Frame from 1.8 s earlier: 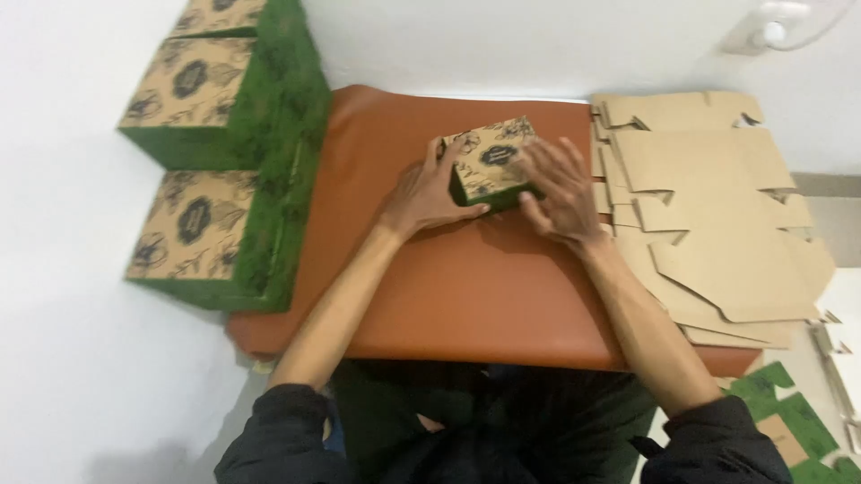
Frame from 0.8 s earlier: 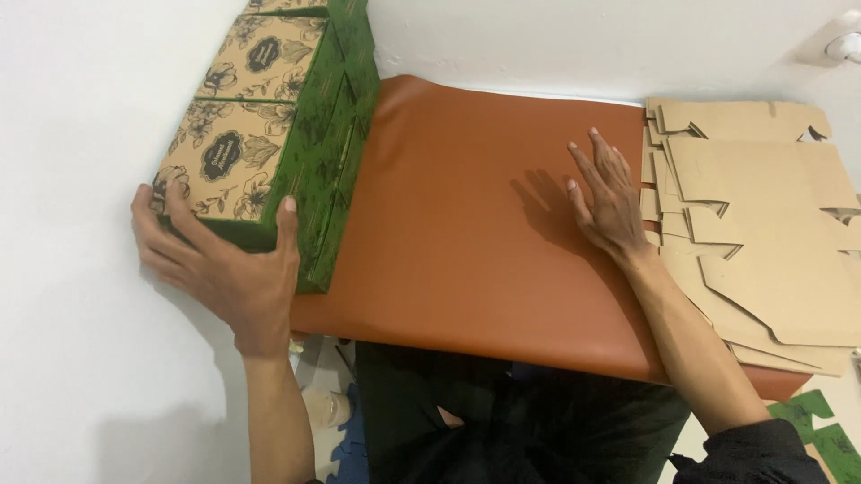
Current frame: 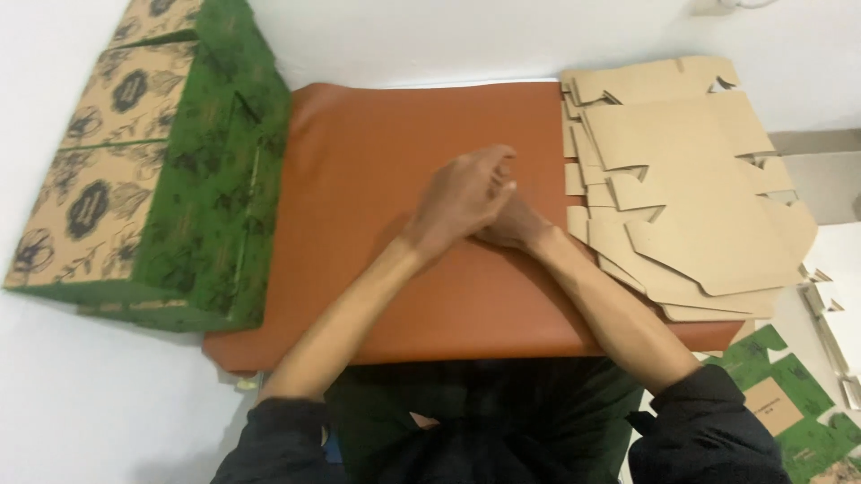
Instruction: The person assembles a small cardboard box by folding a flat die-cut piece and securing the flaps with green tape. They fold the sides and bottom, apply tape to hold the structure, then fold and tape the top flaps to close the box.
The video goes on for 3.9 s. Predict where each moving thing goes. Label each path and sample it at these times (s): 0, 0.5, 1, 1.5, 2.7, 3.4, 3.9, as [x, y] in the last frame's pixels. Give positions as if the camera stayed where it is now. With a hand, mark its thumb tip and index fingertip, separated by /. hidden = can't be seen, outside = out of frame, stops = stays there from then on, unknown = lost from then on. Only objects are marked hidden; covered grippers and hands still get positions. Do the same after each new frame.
flat die-cut cardboard box blank: [693, 192] [671, 195] [677, 186] [661, 148] [445, 131] stops
left hand: [512, 186]/[515, 153] [601, 181]/[599, 122] [608, 169]/[614, 89] [586, 151]/[629, 61] [436, 177]/[434, 135] [471, 246]/[460, 165] [467, 241]/[464, 185]
right hand: [465, 215]/[454, 190] [499, 222]/[489, 199] [483, 226]/[470, 206] [446, 224]/[432, 209] [488, 203]/[510, 162] [476, 194]/[467, 190] [487, 207]/[476, 185]

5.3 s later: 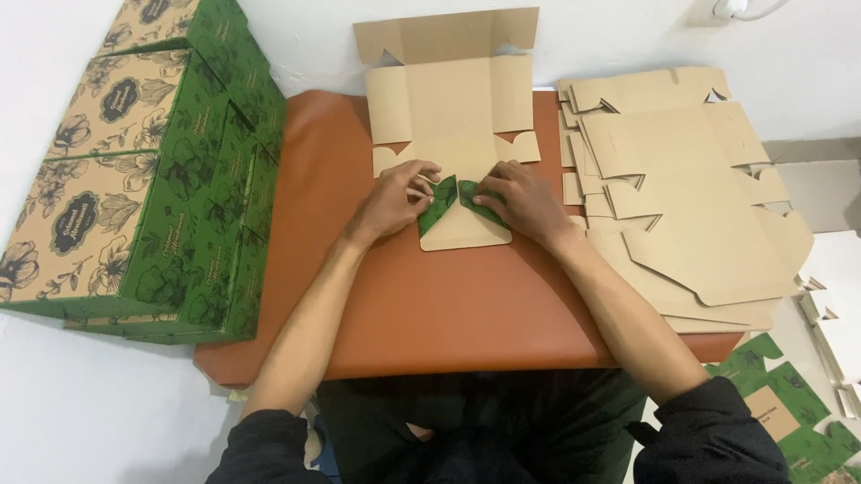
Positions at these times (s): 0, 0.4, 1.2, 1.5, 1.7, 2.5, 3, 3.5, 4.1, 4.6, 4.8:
left hand: [428, 202]/[438, 172] [429, 202]/[440, 178] [412, 218]/[415, 213] [415, 234]/[416, 229] [416, 237]/[417, 229] [411, 228]/[413, 204] [438, 243]/[434, 224] [451, 238]/[437, 221] [451, 238]/[438, 220] [455, 207]/[456, 191] [455, 218]/[457, 201]
right hand: [476, 198]/[479, 193] [475, 196]/[460, 197] [482, 192]/[457, 200] [484, 191]/[457, 200] [481, 194]/[459, 201] [515, 195]/[502, 183] [464, 246]/[469, 213] [466, 230]/[470, 214] [485, 238]/[470, 216] [491, 188]/[487, 166] [512, 178]/[532, 141]

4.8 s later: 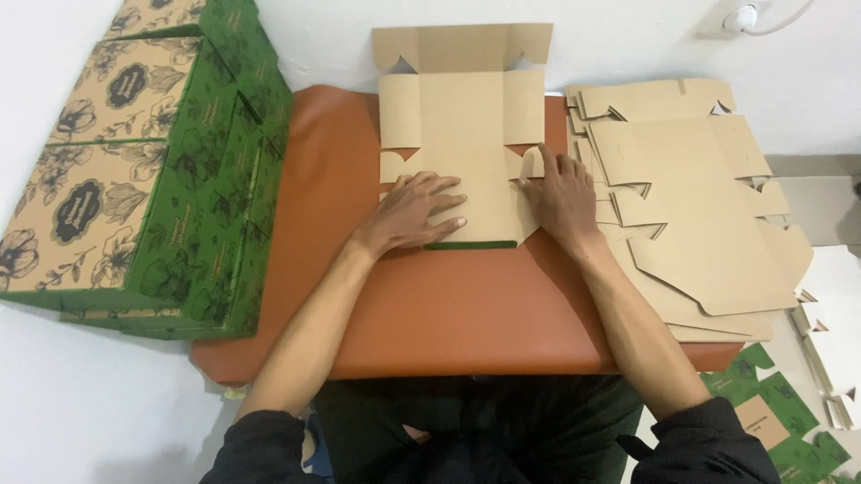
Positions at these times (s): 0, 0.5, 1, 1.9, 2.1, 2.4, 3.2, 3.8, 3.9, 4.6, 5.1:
flat die-cut cardboard box blank: [463, 141] [467, 170] [468, 170] [470, 170] [470, 170] [468, 171] [469, 169] [468, 170] [467, 171] [466, 156] [466, 140]
left hand: [463, 221]/[464, 204] [458, 239]/[465, 228] [400, 175]/[398, 164] [439, 199]/[446, 177] [440, 202]/[447, 182] [420, 179]/[423, 172] [423, 206]/[427, 203] [417, 204]/[413, 147] [414, 203]/[411, 146] [446, 214]/[450, 201] [426, 180]/[396, 121]
right hand: [519, 183]/[541, 146] [523, 161]/[518, 142] [497, 192]/[490, 191] [494, 198]/[477, 173] [496, 198]/[475, 191] [496, 194]/[471, 196] [491, 196]/[471, 195] [534, 181]/[522, 157] [529, 190]/[522, 180] [575, 145]/[519, 169] [539, 148]/[535, 145]

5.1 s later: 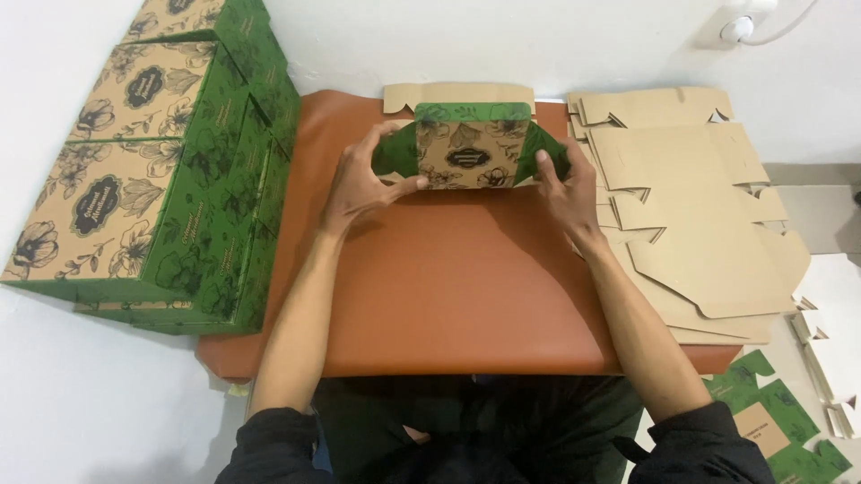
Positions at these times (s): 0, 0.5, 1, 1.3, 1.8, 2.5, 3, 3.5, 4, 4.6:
flat die-cut cardboard box blank: [470, 144] [495, 144] [473, 156] [470, 165] [469, 168] [468, 168] [470, 168] [473, 191] stops
left hand: [431, 181]/[402, 125] [427, 173]/[406, 113] [427, 167]/[403, 116] [433, 186]/[396, 127] [430, 193]/[411, 162] [465, 205]/[464, 171] [465, 204]/[464, 173] [451, 206]/[440, 161] [440, 200]/[419, 114] [424, 194]/[424, 177]
right hand: [541, 153]/[537, 149] [586, 139]/[603, 120] [505, 167]/[534, 130] [503, 162]/[515, 143] [486, 182]/[482, 163] [473, 201]/[474, 167] [471, 205]/[474, 166] [493, 201]/[492, 194] [494, 199]/[526, 116] [514, 191]/[522, 171]

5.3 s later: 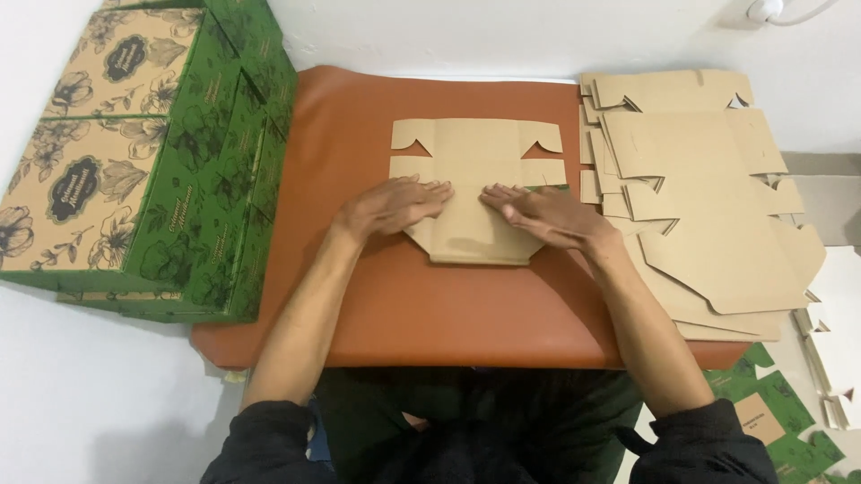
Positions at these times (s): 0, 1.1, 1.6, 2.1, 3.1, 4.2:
flat die-cut cardboard box blank: [478, 188] [465, 204] [464, 200] [453, 196] [468, 175] [468, 170]
left hand: [436, 211]/[450, 202] [432, 245]/[464, 212] [453, 212]/[452, 201] [423, 208]/[457, 185] [453, 179]/[451, 138] [446, 171]/[442, 157]
right hand: [499, 203]/[480, 198] [481, 198]/[470, 183] [487, 199]/[490, 192] [476, 249]/[488, 241] [472, 238]/[477, 232] [492, 179]/[491, 180]

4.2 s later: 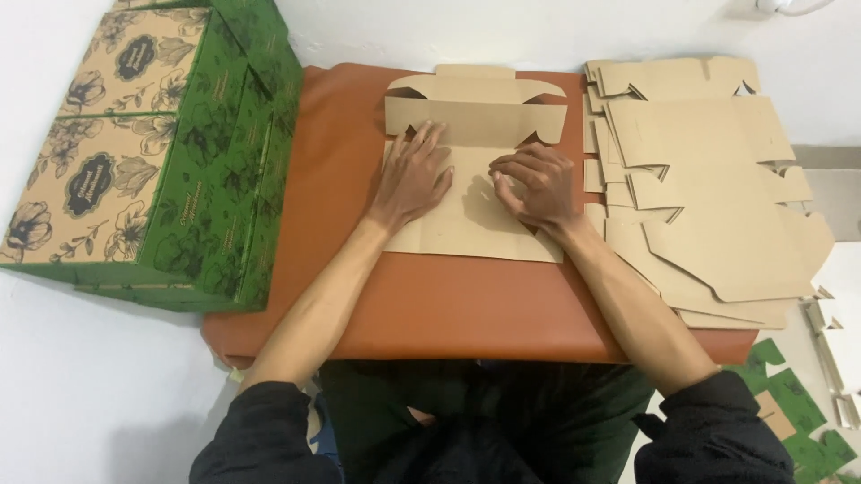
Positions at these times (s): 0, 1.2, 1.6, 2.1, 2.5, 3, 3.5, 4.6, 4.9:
left hand: [452, 167]/[448, 153] [466, 193]/[449, 160] [459, 198]/[449, 162] [428, 164]/[404, 191] [427, 176]/[403, 211] [442, 184]/[440, 201] [440, 215]/[436, 216] [432, 255]/[430, 237] [449, 226]/[456, 212]
right hand: [497, 174]/[496, 175] [498, 223]/[494, 212] [513, 244]/[499, 234] [480, 240]/[478, 219] [479, 247]/[474, 219] [481, 250]/[461, 202] [479, 252]/[470, 240] [478, 263]/[467, 236] [508, 240]/[494, 212]

